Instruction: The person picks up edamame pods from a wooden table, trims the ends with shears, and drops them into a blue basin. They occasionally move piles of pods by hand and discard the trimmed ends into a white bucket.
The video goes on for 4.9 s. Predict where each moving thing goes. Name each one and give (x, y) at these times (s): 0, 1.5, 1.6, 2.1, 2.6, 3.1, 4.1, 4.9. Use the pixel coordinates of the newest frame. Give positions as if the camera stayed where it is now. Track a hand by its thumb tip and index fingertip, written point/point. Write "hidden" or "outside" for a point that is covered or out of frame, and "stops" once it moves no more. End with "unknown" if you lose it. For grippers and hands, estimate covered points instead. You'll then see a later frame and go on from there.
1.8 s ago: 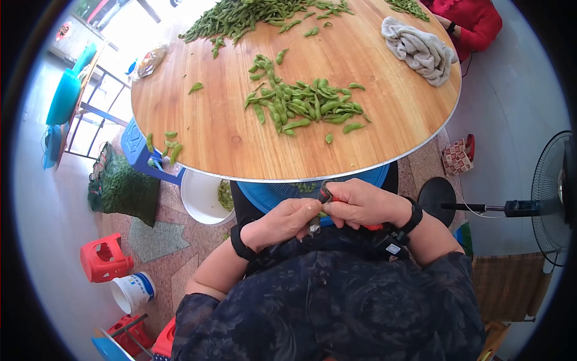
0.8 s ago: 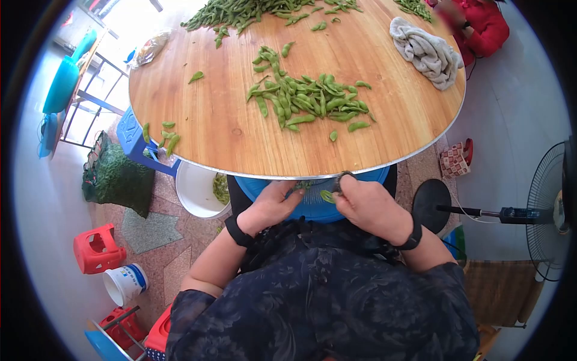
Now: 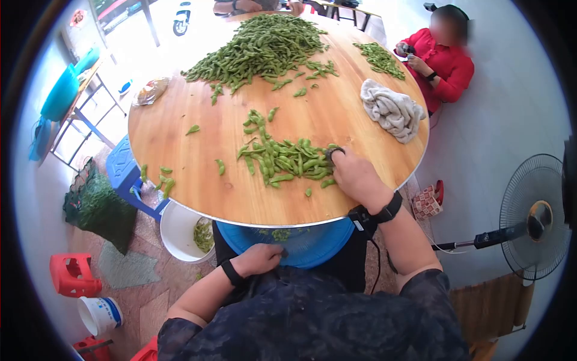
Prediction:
red-handled cutting tool: hidden (317, 225) (317, 226) (317, 231) (313, 233) (318, 240) (299, 231) (313, 225)
green edamame pod: hidden (301, 223) (301, 226) (303, 231) (302, 234) (298, 231) (286, 231) (291, 227)
left hand: (282, 258)/(282, 255) (298, 235)/(296, 239) (298, 236)/(293, 240) (299, 242)/(290, 246) (294, 239)/(292, 250) (297, 238)/(289, 236) (280, 229)/(282, 236) (283, 231)/(277, 234)
right hand: (339, 166)/(338, 160) (314, 230)/(315, 229) (314, 231)/(317, 228) (316, 237)/(318, 233) (308, 245)/(305, 240) (306, 230)/(303, 232) (296, 234)/(303, 228) (299, 229)/(298, 220)

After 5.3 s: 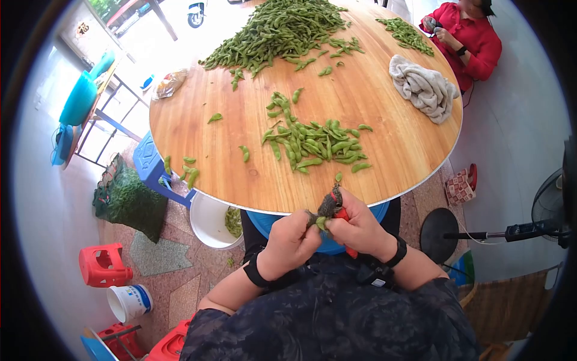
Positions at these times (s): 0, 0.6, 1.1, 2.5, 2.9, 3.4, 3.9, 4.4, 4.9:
red-handled cutting tool: (342, 217) (332, 231) (345, 237) (344, 180) (334, 176) (324, 192) (328, 208) (335, 213) (335, 215)
green edamame pod: (321, 222) (315, 230) (325, 236) hidden hidden hidden hidden hidden hidden
short green edamame pod: (338, 177) (338, 177) (338, 177) hidden hidden hidden (311, 207) (318, 212) (317, 212)
left hand: (315, 229)/(308, 230) (314, 230)/(322, 235) (315, 246)/(309, 246) (186, 202)/(187, 193) (207, 205)/(203, 194) (302, 207)/(305, 210) (304, 216)/(306, 222) (311, 220)/(300, 225) (310, 213)/(309, 221)
right hand: (330, 221)/(328, 215) (328, 233)/(332, 226) (325, 242)/(327, 236) (357, 180)/(352, 177) (338, 179)/(344, 173) (305, 199)/(310, 198) (323, 219)/(331, 212) (330, 220)/(335, 213) (331, 222)/(330, 216)

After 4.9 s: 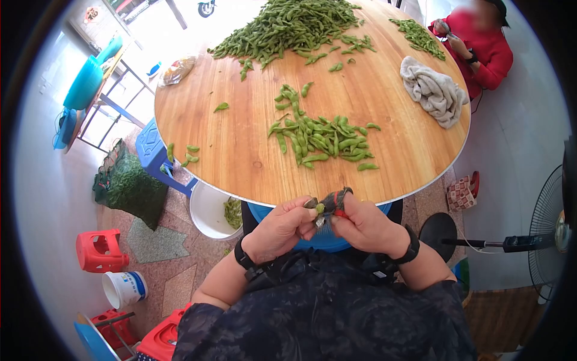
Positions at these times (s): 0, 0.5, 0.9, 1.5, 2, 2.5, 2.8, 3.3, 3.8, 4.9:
red-handled cutting tool: (339, 213) (345, 213) (352, 237) (335, 223) (367, 173) (351, 195) (340, 207) (342, 217) (343, 245) hidden
short green edamame pod: (320, 208) (322, 218) (327, 224) hidden hidden hidden hidden hidden hidden hidden
green edamame pod: (367, 166) (367, 166) (367, 166) (367, 166) (346, 186) (325, 205) (323, 207) (325, 217) (316, 224) (308, 238)
left hand: (314, 209)/(312, 217) (315, 221)/(319, 226) (318, 230)/(309, 233) (232, 221)/(230, 224) (252, 219)/(258, 212) (320, 213)/(328, 218) (322, 220)/(320, 226) (323, 225)/(308, 228) (315, 236)/(300, 235) (302, 235)/(296, 251)
right hand: (334, 219)/(334, 213) (333, 219)/(332, 217) (329, 221)/(328, 223) (337, 227)/(343, 219) (361, 172)/(362, 163) (334, 195)/(334, 186) (338, 212)/(334, 213) (338, 219)/(340, 219) (324, 225)/(316, 227) (318, 236)/(323, 228)

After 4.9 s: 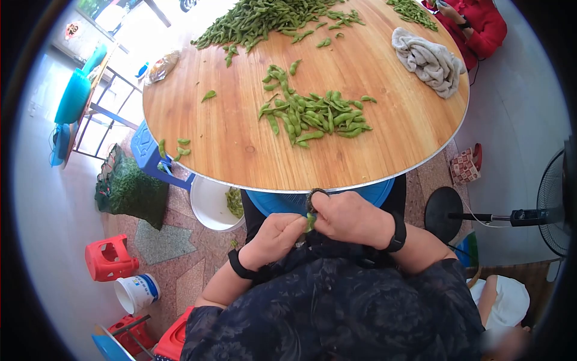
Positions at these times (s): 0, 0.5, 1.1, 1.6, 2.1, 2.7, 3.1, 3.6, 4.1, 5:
red-handled cutting tool: hidden hidden hidden (342, 180) (339, 193) (337, 195) (343, 200) (350, 208) (338, 206) (329, 170)
green edamame pod: hidden hidden (295, 180) (314, 176) (322, 192) (319, 196) (317, 199) (321, 206) (290, 180) hidden
left hand: (303, 219)/(298, 236) (224, 216)/(215, 210) (293, 201)/(290, 186) (309, 183)/(310, 195) (317, 198)/(309, 207) (315, 203)/(303, 214) (312, 204)/(310, 215) (316, 205)/(322, 214) (284, 189)/(294, 196) (298, 191)/(301, 204)
right hand: (320, 218)/(324, 209) (338, 180)/(339, 174) (322, 186)/(325, 173) (338, 183)/(334, 180) (335, 192)/(332, 188) (335, 200)/(338, 196) (327, 201)/(328, 197) (327, 203)/(324, 203) (325, 211)/(332, 198) (322, 177)/(325, 172)

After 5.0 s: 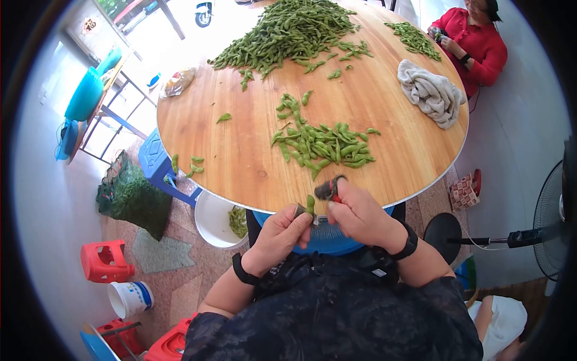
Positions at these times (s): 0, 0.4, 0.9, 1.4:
red-handled cutting tool: (335, 198) (338, 216) (346, 233) (341, 247)
green edamame pod: (310, 204) (317, 212) (322, 223) (318, 219)
left hand: (306, 215)/(308, 227) (314, 223)/(309, 233) (318, 234)/(317, 240) (317, 228)/(303, 227)
right hand: (329, 204)/(332, 199) (332, 220)/(335, 220) (331, 226)/(325, 227) (322, 223)/(318, 226)

